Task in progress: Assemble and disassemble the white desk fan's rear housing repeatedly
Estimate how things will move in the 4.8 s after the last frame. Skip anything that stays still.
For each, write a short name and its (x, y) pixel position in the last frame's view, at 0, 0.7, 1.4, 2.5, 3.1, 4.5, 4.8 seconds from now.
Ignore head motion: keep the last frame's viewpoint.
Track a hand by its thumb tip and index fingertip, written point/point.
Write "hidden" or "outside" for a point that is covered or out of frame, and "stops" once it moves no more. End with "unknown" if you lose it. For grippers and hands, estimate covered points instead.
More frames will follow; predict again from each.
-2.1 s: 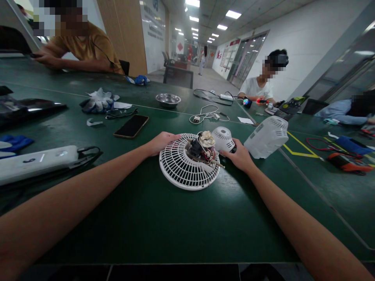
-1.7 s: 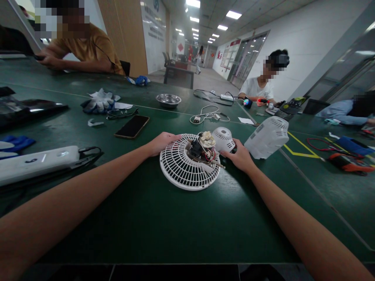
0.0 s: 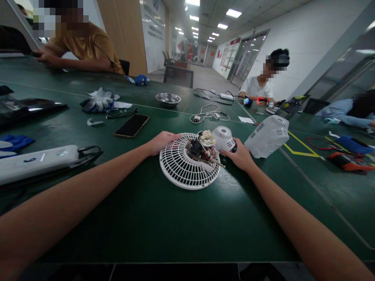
round white fan grille with motor: (190, 160) (192, 164) (191, 174) (190, 170) (198, 170) (196, 160) (196, 159)
small white vented motor cover: (223, 139) (207, 142) (209, 151) (207, 151) (206, 153) (212, 142) (211, 143)
left hand: (182, 136)/(184, 141) (185, 137)/(184, 140) (200, 167)/(202, 144) (196, 162)/(204, 140) (196, 171)/(209, 133) (194, 146)/(195, 124) (185, 133)/(187, 132)
right hand: (221, 151)/(229, 139) (212, 157)/(223, 134) (213, 168)/(220, 132) (206, 172)/(216, 133) (211, 173)/(214, 139) (229, 153)/(231, 128) (215, 162)/(226, 129)

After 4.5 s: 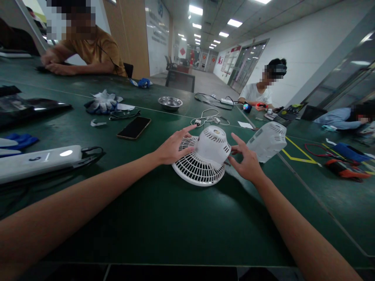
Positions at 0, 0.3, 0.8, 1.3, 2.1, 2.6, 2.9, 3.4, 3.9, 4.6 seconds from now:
round white fan grille with motor: (197, 163) (196, 162) (209, 145) (205, 151) (193, 143) (194, 144) (194, 143) (194, 143) stops
small white vented motor cover: (213, 146) (212, 146) (220, 150) (232, 144) (237, 148) hidden hidden hidden (233, 138) (230, 141)
large white plastic fan housing: (267, 142) (267, 142) (267, 142) (267, 142) (267, 140) (251, 135) (266, 137) (272, 137) (268, 142) (268, 142)
left hand: (195, 149)/(196, 128) (186, 136)/(188, 136) (189, 136)/(190, 134) (190, 140)/(187, 141) (183, 138)/(180, 138) (184, 138)/(181, 137) (184, 138)/(181, 138) (184, 138)/(181, 138) (183, 138)/(181, 138) (182, 133)/(180, 137)
right hand: (229, 157)/(231, 133) (215, 166)/(226, 134) (228, 149)/(217, 150) (232, 147)/(240, 136) (254, 148)/(272, 145) (243, 142)/(259, 136) (259, 142)/(278, 137) (272, 139)/(290, 134) (232, 146)/(242, 140) (215, 151)/(206, 151)

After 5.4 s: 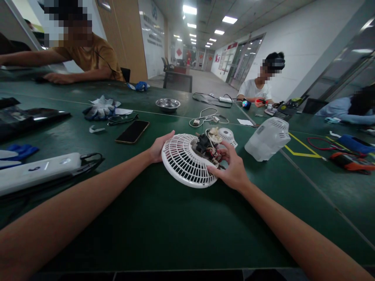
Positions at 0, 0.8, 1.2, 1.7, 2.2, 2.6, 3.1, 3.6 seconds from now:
round white fan grille with motor: (191, 159) (191, 161) (189, 166) (189, 169) (189, 172) (189, 169) (198, 171) (199, 170)
small white vented motor cover: (226, 138) (228, 136) (202, 146) (205, 148) (204, 150) stops
left hand: (175, 132)/(184, 139) (180, 141)/(181, 137) (182, 140)/(182, 138) (197, 161)/(199, 142) (195, 162)/(200, 148) (194, 160)/(200, 144) (196, 172)/(205, 131) (196, 169)/(204, 135)
right hand: (207, 167)/(218, 140) (233, 139)/(239, 134) (209, 161)/(218, 136) (212, 163)/(216, 137) (209, 165)/(213, 136) (204, 168)/(214, 133) (210, 172)/(214, 137) (211, 172)/(212, 139)

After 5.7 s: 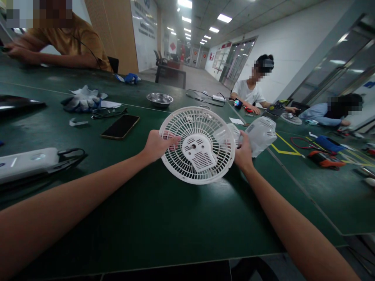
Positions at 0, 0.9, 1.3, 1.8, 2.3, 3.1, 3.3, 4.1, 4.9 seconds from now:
round white fan grille with motor: (197, 145) (187, 141) (187, 140) (187, 141) (187, 141) (189, 141) (190, 141) (192, 156) (186, 157)
small white vented motor cover: hidden (231, 144) hidden hidden hidden (220, 138) stops
large white plastic fan housing: (258, 137) (259, 133) (245, 129) (261, 133) (263, 132) (258, 137) stops
left hand: (181, 138)/(177, 140) (175, 137)/(172, 137) (174, 137)/(172, 137) (174, 137)/(172, 137) (174, 137)/(172, 137) (176, 136)/(172, 137) (175, 136)/(172, 137) (165, 121)/(172, 142) (171, 137)/(173, 140)

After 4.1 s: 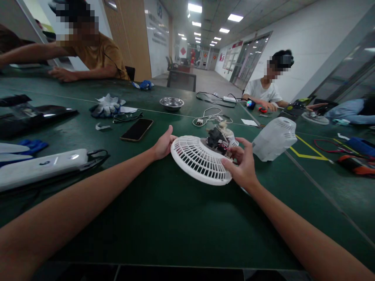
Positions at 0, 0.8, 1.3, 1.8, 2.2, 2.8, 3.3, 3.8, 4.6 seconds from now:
round white fan grille with motor: (203, 158) (197, 160) (196, 161) (195, 168) (195, 172) (195, 172) (203, 174) stops
small white vented motor cover: (229, 138) (228, 140) (227, 135) (210, 147) (211, 151) (211, 152) (210, 156) stops
left hand: (177, 125)/(184, 144) (183, 139)/(184, 143) (183, 137)/(186, 132) (202, 160)/(202, 142) (201, 163)/(201, 149) (200, 165)/(205, 144) (202, 174)/(213, 134) (202, 173)/(212, 136) (202, 174)/(211, 137)
right hand: (221, 159)/(233, 140) (228, 150)/(241, 134) (231, 147)/(240, 131) (215, 164)/(222, 135) (214, 166)/(221, 136) (210, 173)/(220, 135) (217, 175)/(218, 141) stops

